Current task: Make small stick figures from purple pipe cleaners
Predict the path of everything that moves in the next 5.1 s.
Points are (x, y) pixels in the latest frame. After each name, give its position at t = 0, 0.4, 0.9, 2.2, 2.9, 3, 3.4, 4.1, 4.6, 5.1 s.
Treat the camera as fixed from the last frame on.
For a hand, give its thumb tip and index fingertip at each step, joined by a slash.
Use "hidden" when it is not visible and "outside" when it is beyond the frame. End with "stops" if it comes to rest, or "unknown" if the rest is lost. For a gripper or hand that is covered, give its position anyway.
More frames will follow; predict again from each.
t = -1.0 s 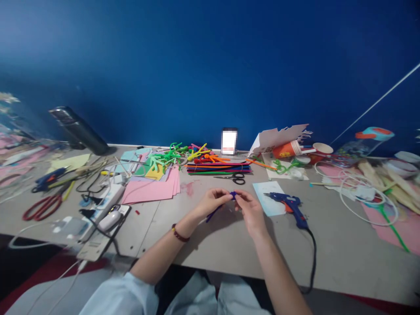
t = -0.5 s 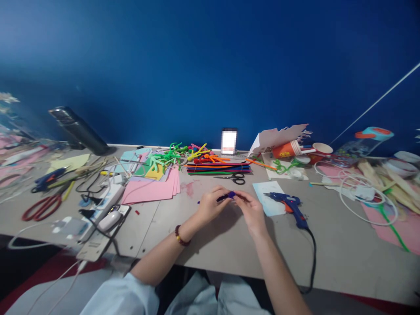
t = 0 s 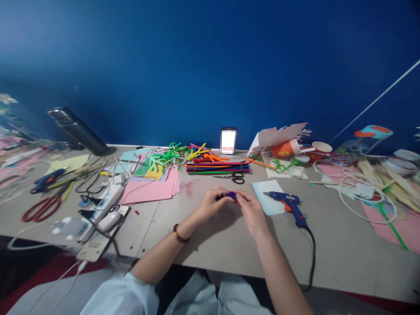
purple pipe cleaner stick figure: (226, 196) (227, 196) (226, 195) (227, 196) (223, 203) (223, 203) (227, 207) (233, 205) (229, 205) (225, 203)
left hand: (233, 198)/(233, 197) (233, 199)/(234, 198) (233, 198)/(234, 199) (233, 199)/(234, 200) (229, 192)/(232, 202) (230, 191)/(232, 204) (232, 195)/(235, 203) (231, 193)/(229, 195) (231, 192)/(228, 197) (236, 202)/(232, 208)
right hand: (237, 195)/(234, 192) (237, 195)/(234, 193) (236, 196)/(234, 193) (236, 197)/(234, 194) (239, 194)/(233, 188) (237, 194)/(232, 189) (238, 194)/(233, 190) (230, 197)/(229, 198) (229, 199)/(228, 202) (234, 196)/(232, 192)

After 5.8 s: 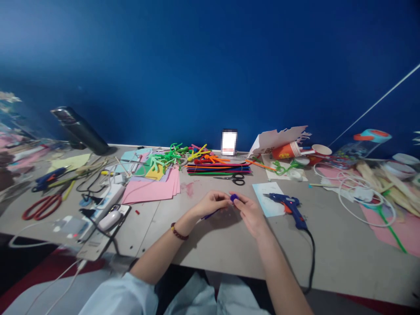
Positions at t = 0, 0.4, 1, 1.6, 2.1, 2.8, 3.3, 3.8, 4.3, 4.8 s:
purple pipe cleaner stick figure: (224, 205) (225, 204) (224, 206) (223, 207) (224, 208) (224, 208) (224, 207) (225, 206) (230, 204) (240, 202)
left hand: (234, 202)/(231, 208) (234, 203)/(232, 209) (234, 202)/(231, 208) (234, 201)/(231, 208) (234, 202)/(233, 208) (234, 202)/(233, 208) (235, 201)/(231, 209) (232, 198)/(233, 204) (229, 193)/(230, 195) (210, 182)/(210, 186)
right hand: (234, 199)/(230, 192) (234, 200)/(231, 195) (239, 196)/(236, 194) (236, 196)/(232, 194) (240, 197)/(235, 194) (238, 197)/(236, 195) (237, 197)/(234, 194) (241, 194)/(233, 190) (230, 198)/(228, 196) (239, 193)/(238, 192)

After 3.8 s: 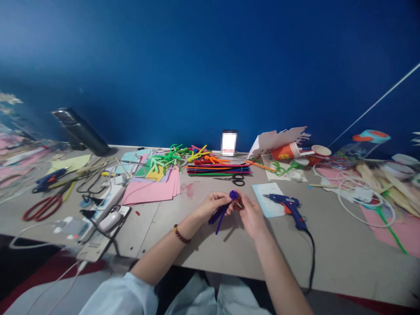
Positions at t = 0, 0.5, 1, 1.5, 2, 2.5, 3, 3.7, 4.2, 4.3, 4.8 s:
purple pipe cleaner stick figure: (225, 207) (230, 205) (240, 202) (249, 194) (244, 194) (243, 195) (247, 197) (242, 199) (246, 199) (246, 198) (240, 197)
left hand: (232, 199)/(233, 205) (229, 194)/(230, 196) (210, 183)/(210, 187) (217, 182)/(218, 181) (232, 188)/(233, 186) (230, 189)/(233, 190) (196, 179)/(196, 180) (241, 188)/(241, 178) (202, 179)/(206, 180) (200, 180)/(204, 179) (235, 189)/(237, 187)
right hand: (241, 195)/(233, 190) (230, 199)/(228, 197) (239, 194)/(238, 193) (246, 195)/(246, 197) (245, 196)/(244, 197) (243, 198)/(241, 197) (248, 193)/(246, 195) (243, 195)/(242, 197) (248, 193)/(247, 197) (248, 193)/(246, 196) (242, 195)/(240, 197)

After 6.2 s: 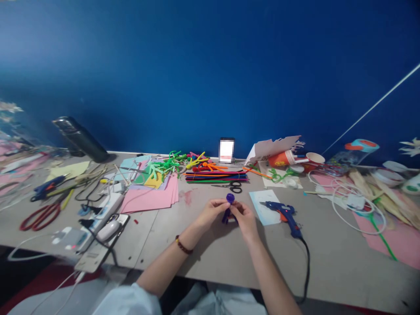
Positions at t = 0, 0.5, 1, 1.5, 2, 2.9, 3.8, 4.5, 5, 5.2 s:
purple pipe cleaner stick figure: (228, 207) (219, 197) (221, 199) (223, 202) (224, 202) (225, 203) (224, 203) (217, 202) (220, 207) (222, 209)
left hand: (231, 204)/(233, 206) (219, 196)/(222, 196) (221, 201)/(227, 200) (224, 202)/(227, 202) (226, 203)/(228, 205) (225, 205)/(227, 206) (225, 204)/(227, 207) (220, 195)/(222, 196) unknown
right hand: (230, 206)/(232, 209) (235, 200)/(233, 192) (231, 201)/(229, 195) (232, 200)/(231, 197) (230, 205)/(229, 198) (229, 206)/(227, 198) (228, 207)/(226, 197) (227, 202)/(227, 194) (227, 199)/(226, 195) (230, 198)/(227, 189)

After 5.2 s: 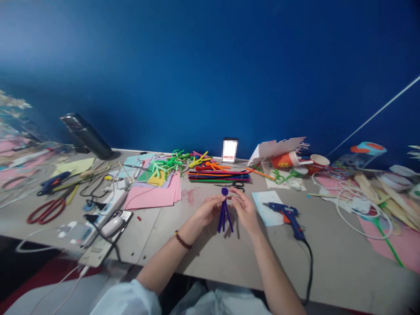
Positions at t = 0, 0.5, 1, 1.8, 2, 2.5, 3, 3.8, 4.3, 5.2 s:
purple pipe cleaner stick figure: (224, 208) (225, 213) (218, 201) (227, 185) (226, 186) (229, 188) (227, 186) (224, 186) (223, 181) (223, 200)
long purple pipe cleaner: hidden hidden hidden hidden hidden hidden (224, 174) (251, 169) (331, 183) (245, 235)
left hand: (226, 198)/(226, 200) (229, 202)/(226, 205) (225, 193)/(222, 196) (229, 187)/(230, 186) (228, 185)/(229, 185) (230, 188)/(233, 187) (229, 186)/(231, 185) (225, 184)/(228, 185) (226, 180)/(227, 181) (229, 194)/(225, 197)
right hand: (233, 198)/(230, 189) (234, 200)/(227, 191) (251, 179)/(246, 174) (246, 173)/(245, 176) (246, 171)/(244, 173) (246, 174)/(246, 174) (243, 175)/(246, 177) (280, 160)/(277, 162) outside (229, 193)/(228, 184)

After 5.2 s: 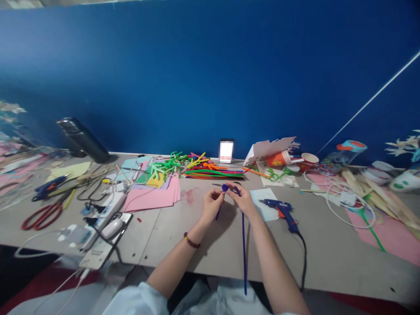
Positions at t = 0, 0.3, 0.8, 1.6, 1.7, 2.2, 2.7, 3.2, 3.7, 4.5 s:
purple pipe cleaner stick figure: (221, 199) (222, 198) (221, 199) (218, 196) (218, 196) (218, 195) (212, 192) (217, 195) (217, 196) (214, 197)
long purple pipe cleaner: (243, 230) (245, 230) (243, 230) (244, 224) (244, 224) (244, 224) (242, 219) (239, 201) (238, 199) (236, 195)
left hand: (227, 192)/(223, 196) (229, 195)/(225, 199) (225, 192)/(224, 194) (222, 191)/(220, 191) (223, 192)/(221, 191) (223, 191)/(222, 192) (215, 186)/(213, 189) (221, 189)/(219, 191) (220, 189)/(218, 194) (217, 187)/(214, 192)
right hand: (227, 191)/(226, 183) (227, 193)/(224, 186) (233, 188)/(229, 184) (224, 192)/(226, 194) stops

